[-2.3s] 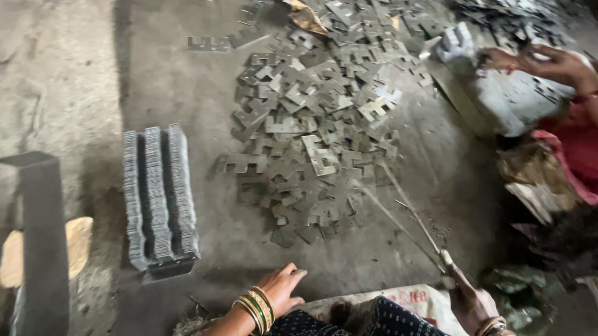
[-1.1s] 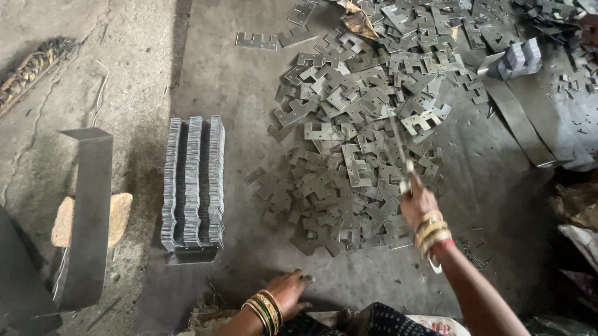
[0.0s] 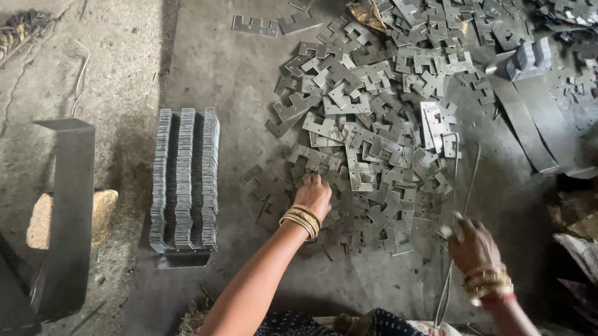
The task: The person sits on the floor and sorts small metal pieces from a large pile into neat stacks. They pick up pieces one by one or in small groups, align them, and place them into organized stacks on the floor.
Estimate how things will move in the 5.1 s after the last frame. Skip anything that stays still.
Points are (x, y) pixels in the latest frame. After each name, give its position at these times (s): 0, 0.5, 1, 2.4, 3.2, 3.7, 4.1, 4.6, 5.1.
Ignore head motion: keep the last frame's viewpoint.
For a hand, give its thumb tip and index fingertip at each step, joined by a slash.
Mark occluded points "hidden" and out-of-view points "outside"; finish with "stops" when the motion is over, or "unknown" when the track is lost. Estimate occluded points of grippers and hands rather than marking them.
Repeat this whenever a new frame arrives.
small bunch of E-shaped metal plates: (315, 177) (270, 206) (279, 206) (278, 231) (282, 240) (287, 246) (284, 241) stops
left hand: (327, 205)/(322, 188) (263, 198)/(266, 203) (259, 200)/(271, 194) (260, 219)/(283, 220) (252, 227)/(280, 222) (272, 228)/(279, 223) (274, 225)/(284, 225) (288, 231)/(292, 224) (270, 219)/(291, 221)
right hand: (445, 230)/(455, 209) (309, 170)/(312, 149) (313, 193)/(312, 167) (318, 208)/(330, 179) (311, 223)/(318, 197) (316, 224)/(324, 196) (328, 206)/(332, 187) (355, 168)/(359, 165) (364, 194)/(352, 176)

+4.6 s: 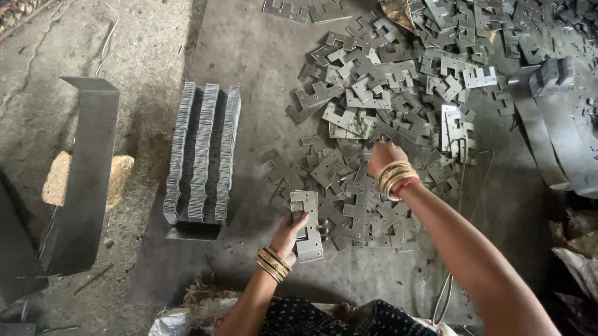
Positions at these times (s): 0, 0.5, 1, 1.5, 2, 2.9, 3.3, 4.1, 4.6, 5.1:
small bunch of E-shaped metal plates: (306, 226) (304, 223) (308, 225) (296, 231) (289, 235) (287, 233) (289, 233) (294, 240) (296, 240) (291, 243)
left hand: (308, 215)/(310, 209) (292, 201)/(310, 206) (288, 201)/(307, 205) (274, 213)/(299, 214) (263, 216)/(287, 216) (262, 215)/(285, 219) (270, 216)/(294, 222) (266, 223)/(279, 224) (268, 219)/(289, 223) (264, 223)/(276, 226)
right hand: (376, 163)/(379, 160) (383, 188)/(374, 169) (356, 207)/(363, 186) (366, 204)/(371, 180) (334, 213)/(338, 188) (347, 199)/(352, 179) (360, 190)/(356, 175) (346, 170)/(357, 156) (344, 186)/(334, 172) (328, 194)/(309, 186)

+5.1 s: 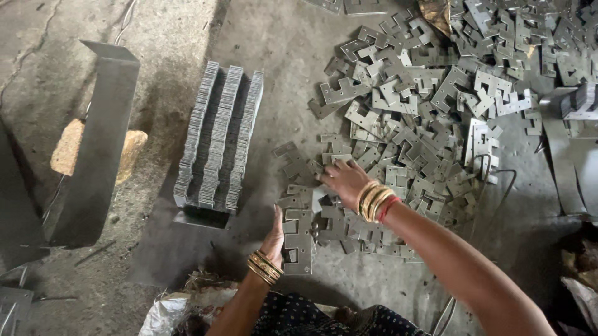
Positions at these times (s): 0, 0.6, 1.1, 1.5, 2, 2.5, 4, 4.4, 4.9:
small bunch of E-shaped metal plates: (298, 233) (306, 233) (303, 225) (309, 227) (308, 228) (311, 231) (306, 236) (296, 235) (296, 236)
left hand: (276, 210)/(284, 214) (284, 205)/(282, 204) (299, 217)/(310, 217) (304, 217)/(310, 215) (305, 219)/(312, 218) (310, 222)/(316, 222) (283, 211)/(280, 210) (269, 211)/(272, 209) (268, 212)/(273, 211)
right hand: (344, 190)/(325, 179) (386, 203)/(380, 185) (411, 213)/(398, 205) (388, 198)/(400, 186) (408, 195)/(419, 193) (401, 209)/(409, 190) (366, 195)/(344, 175) (366, 192)/(351, 179) (362, 180)/(357, 169)

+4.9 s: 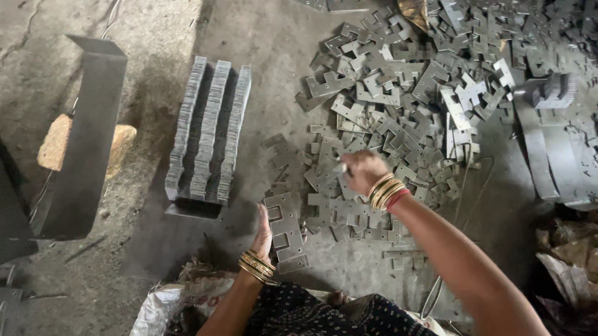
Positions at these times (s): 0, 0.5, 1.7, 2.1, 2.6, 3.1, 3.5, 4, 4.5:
left hand: (258, 209)/(263, 208) (273, 207)/(287, 207) (284, 217)/(292, 214) (280, 214)/(298, 215) (280, 214)/(279, 207) (279, 214)/(299, 216) (274, 210)/(278, 209) (264, 213)/(282, 206) (274, 212)/(303, 217)
right hand: (349, 172)/(344, 162) (410, 223)/(396, 214) (347, 217)/(340, 188) (359, 205)/(353, 199) (359, 213)/(364, 190) (363, 206)/(365, 189) (345, 205)/(354, 183) (340, 193)/(360, 173) (343, 211)/(345, 185)

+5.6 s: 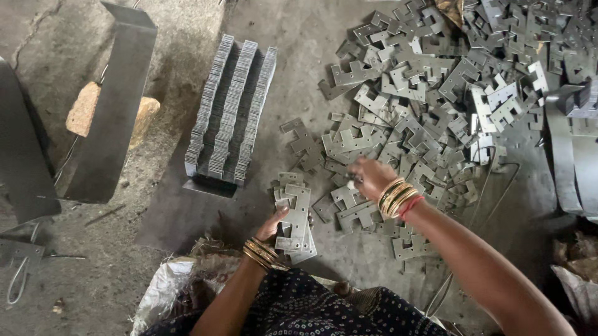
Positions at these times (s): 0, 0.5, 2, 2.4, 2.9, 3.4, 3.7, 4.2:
small bunch of E-shaped metal plates: (295, 220) (297, 219) (283, 211) (303, 182) (307, 200) (312, 220) (311, 210) (309, 214)
left hand: (287, 208)/(304, 210) (283, 207)/(304, 210) (318, 176)/(324, 172) (328, 171)/(333, 168) (323, 176)/(329, 172) (310, 178)/(318, 172) (288, 188)/(300, 179) (270, 189)/(258, 144)
right hand: (353, 184)/(346, 168) (375, 192)/(359, 179) (385, 205)/(382, 174) (375, 216)/(382, 184) (358, 219)/(377, 189) (329, 204)/(360, 179) (315, 228)/(342, 191) (314, 230)/(323, 197)

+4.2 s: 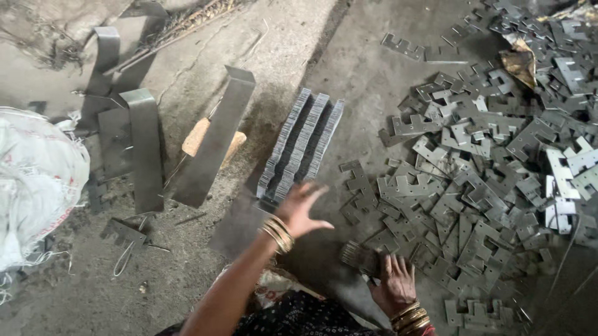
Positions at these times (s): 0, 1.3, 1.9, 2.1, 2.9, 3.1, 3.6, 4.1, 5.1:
small bunch of E-shaped metal plates: (363, 260) (316, 227) (273, 196) (273, 195) (280, 199) (278, 198) (292, 201) (285, 202) (287, 194)
few loose E-shaped metal plates: hidden hidden hidden hidden hidden hidden (298, 154) (316, 212) hidden
left hand: (329, 229)/(324, 187) (278, 195)/(260, 153) (252, 187)/(252, 177) (250, 179)/(252, 183) (260, 177)/(259, 179) (256, 176)/(259, 175) (256, 180)/(260, 176) (255, 176)/(259, 171) (265, 183)/(264, 177)
right hand: (366, 277)/(378, 246) (322, 241)/(334, 214) (282, 212)/(286, 183) (280, 214)/(284, 182) (281, 216)/(283, 184) (277, 212)/(282, 179) (319, 171)/(319, 159) (314, 217)/(319, 214) (308, 205)/(313, 190)

